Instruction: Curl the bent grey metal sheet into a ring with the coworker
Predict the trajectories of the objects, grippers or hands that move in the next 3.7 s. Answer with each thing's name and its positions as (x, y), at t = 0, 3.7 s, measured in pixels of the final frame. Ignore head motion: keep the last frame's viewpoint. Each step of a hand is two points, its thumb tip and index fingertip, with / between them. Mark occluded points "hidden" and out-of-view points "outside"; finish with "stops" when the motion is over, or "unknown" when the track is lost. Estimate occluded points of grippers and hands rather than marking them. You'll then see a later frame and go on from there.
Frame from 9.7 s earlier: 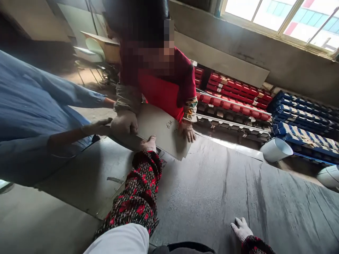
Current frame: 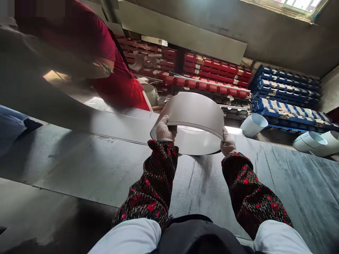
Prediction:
long grey metal sheet: (191, 116) (270, 96)
right hand: (223, 141)/(225, 127) (306, 152)/(306, 144)

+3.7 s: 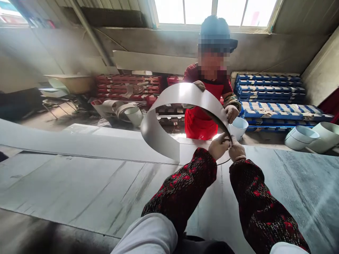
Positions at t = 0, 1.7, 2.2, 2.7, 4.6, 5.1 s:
long grey metal sheet: (183, 97) (302, 113) (221, 154) stops
right hand: (230, 145)/(233, 136) outside unknown

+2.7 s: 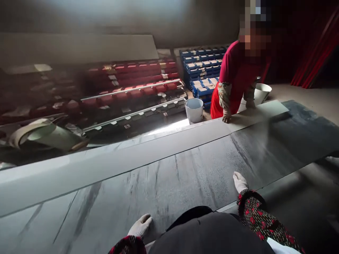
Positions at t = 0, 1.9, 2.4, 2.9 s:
right hand: (233, 179)/(232, 175) (221, 191)/(224, 187) (220, 189)/(222, 184) (237, 184)/(236, 184)

